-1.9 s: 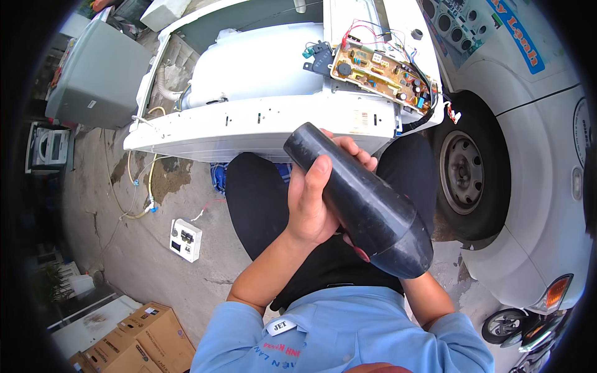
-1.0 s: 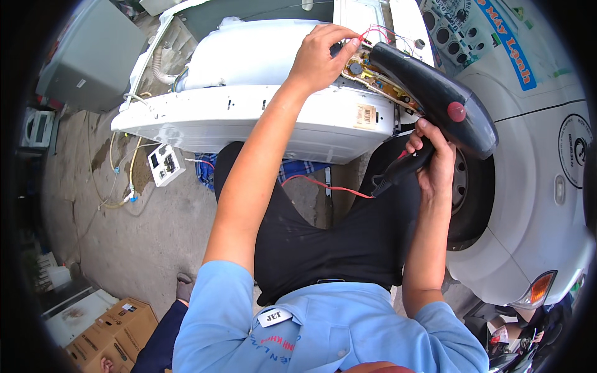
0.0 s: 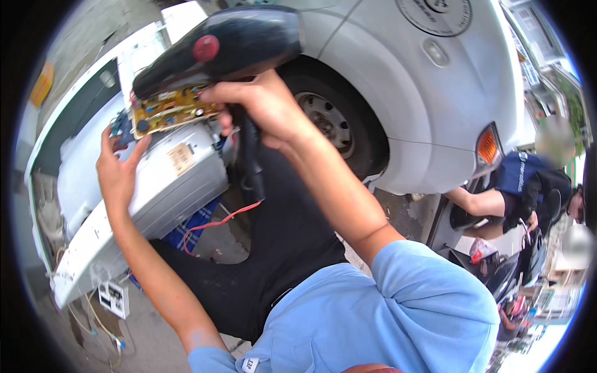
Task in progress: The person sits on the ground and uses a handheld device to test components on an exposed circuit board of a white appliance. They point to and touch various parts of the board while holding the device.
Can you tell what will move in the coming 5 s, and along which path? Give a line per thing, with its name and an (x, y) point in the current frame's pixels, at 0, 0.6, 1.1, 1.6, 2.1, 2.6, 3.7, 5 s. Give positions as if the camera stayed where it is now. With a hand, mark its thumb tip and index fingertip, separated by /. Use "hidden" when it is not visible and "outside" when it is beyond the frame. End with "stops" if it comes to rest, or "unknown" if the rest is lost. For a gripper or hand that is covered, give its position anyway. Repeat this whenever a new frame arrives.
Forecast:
black hair dryer: (224, 50) (253, 47) (276, 45) (240, 28) (216, 40) (217, 43) (230, 33) (264, 56)
left hand: (145, 137)/(116, 126) (149, 125)/(109, 120) (166, 146)/(119, 149) (162, 135)/(117, 137) (156, 135)/(112, 142) unknown
right hand: (206, 93)/(213, 98) (241, 79)/(246, 89) (269, 67)/(263, 71) (233, 66)/(234, 58) (220, 70)/(225, 71) (221, 72)/(222, 73) (243, 57)/(235, 58) (238, 58)/(248, 73)

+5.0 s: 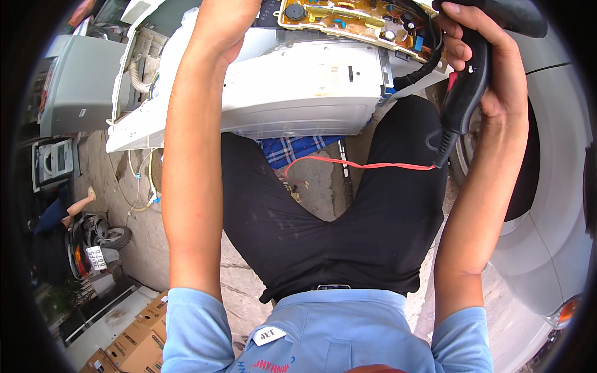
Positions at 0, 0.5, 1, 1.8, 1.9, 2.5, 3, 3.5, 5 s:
black hair dryer: (485, 23) (482, 19) outside (466, 1) outside outside outside outside outside
left hand: outside outside (222, 35)/(227, 42) (278, 67)/(260, 68) (280, 66)/(256, 61) (272, 57)/(239, 21) (266, 54)/(251, 25) (267, 54)/(264, 22) (274, 55)/(266, 25)
right hand: (451, 3)/(458, 27) (451, 11)/(453, 20) (450, 9)/(453, 19) (487, 37)/(463, 24) (491, 39)/(464, 24) (491, 36)/(466, 24) (470, 13)/(453, 17) (461, 5)/(467, 20) outside/(467, 2)

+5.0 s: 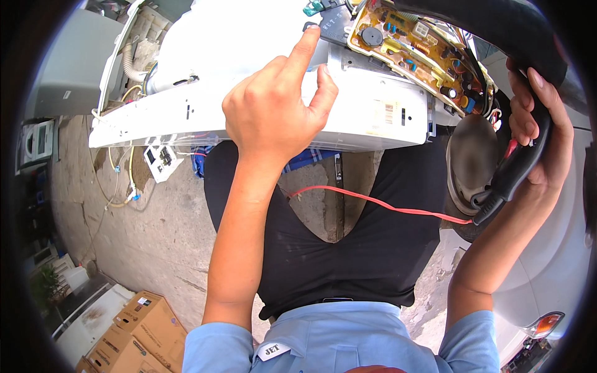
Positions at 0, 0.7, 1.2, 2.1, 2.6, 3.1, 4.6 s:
black hair dryer: (521, 37) (526, 38) (529, 43) (526, 46) (523, 42) (524, 42) (504, 42)
left hand: (317, 71)/(316, 34) (319, 72)/(314, 33) (317, 72)/(314, 34) (317, 71)/(314, 34) (318, 72)/(313, 33) (322, 70)/(317, 32) (333, 71)/(311, 25)
right hand: (528, 68)/(529, 86) (523, 66)/(521, 75) (528, 69)/(527, 83) (521, 73)/(515, 75) (519, 72)/(513, 73) (520, 72)/(516, 76) (513, 72)/(498, 65)

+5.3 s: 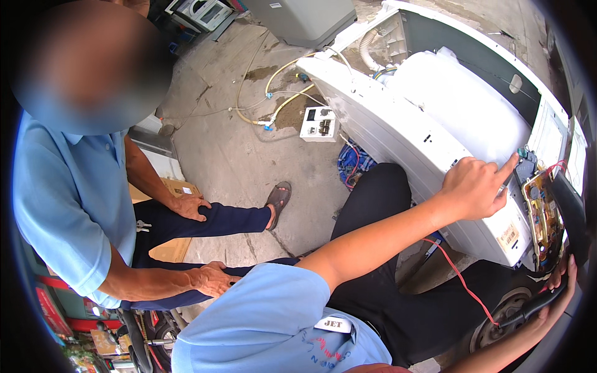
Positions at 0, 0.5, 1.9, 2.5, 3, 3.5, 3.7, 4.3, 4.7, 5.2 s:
black hair dryer: (575, 228) (573, 227) (581, 234) (579, 231) hidden (578, 250) (574, 247) (571, 249) (570, 250) (575, 239)
left hand: (499, 193)/(509, 154) (497, 195)/(511, 173) (495, 188)/(513, 169) (495, 188)/(512, 169) (493, 184)/(513, 167) (488, 187)/(508, 162) (485, 187)/(504, 161) (484, 187)/(502, 161) (485, 187)/(504, 162) (502, 160)/(504, 149)
right hand: (574, 255)/(567, 266) (573, 253)/(564, 263) (570, 253)/(566, 256) (567, 250)/(563, 257) (573, 256)/(569, 265) (565, 289)/(558, 278) unknown

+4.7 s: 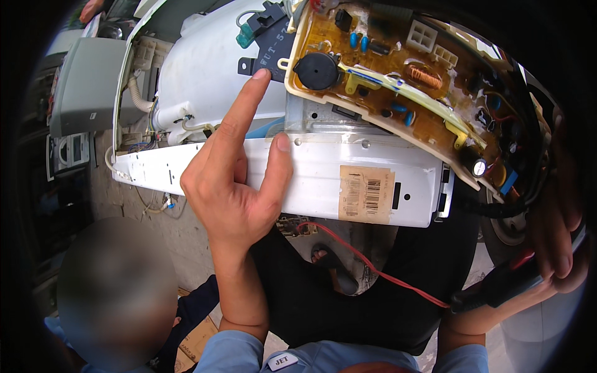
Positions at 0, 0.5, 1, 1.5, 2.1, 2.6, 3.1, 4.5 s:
left hand: (273, 142)/(255, 81) (201, 117)/(203, 88) outside outside (293, 141)/(264, 91) (309, 149)/(295, 87) (308, 144)/(299, 83) (307, 146)/(303, 86)

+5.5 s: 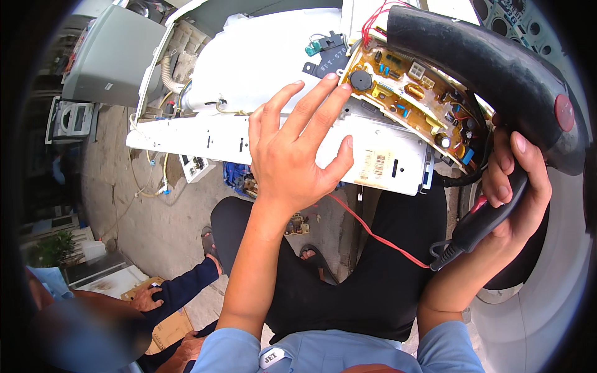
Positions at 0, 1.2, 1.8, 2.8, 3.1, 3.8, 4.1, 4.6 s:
black hair dryer: (518, 86) (527, 87) (531, 93) (530, 104) (532, 105) stops
right hand: (517, 131)/(504, 126) (523, 130)/(519, 159) (523, 139)/(517, 128) (525, 141)/(516, 142) (525, 142)/(519, 154) unknown

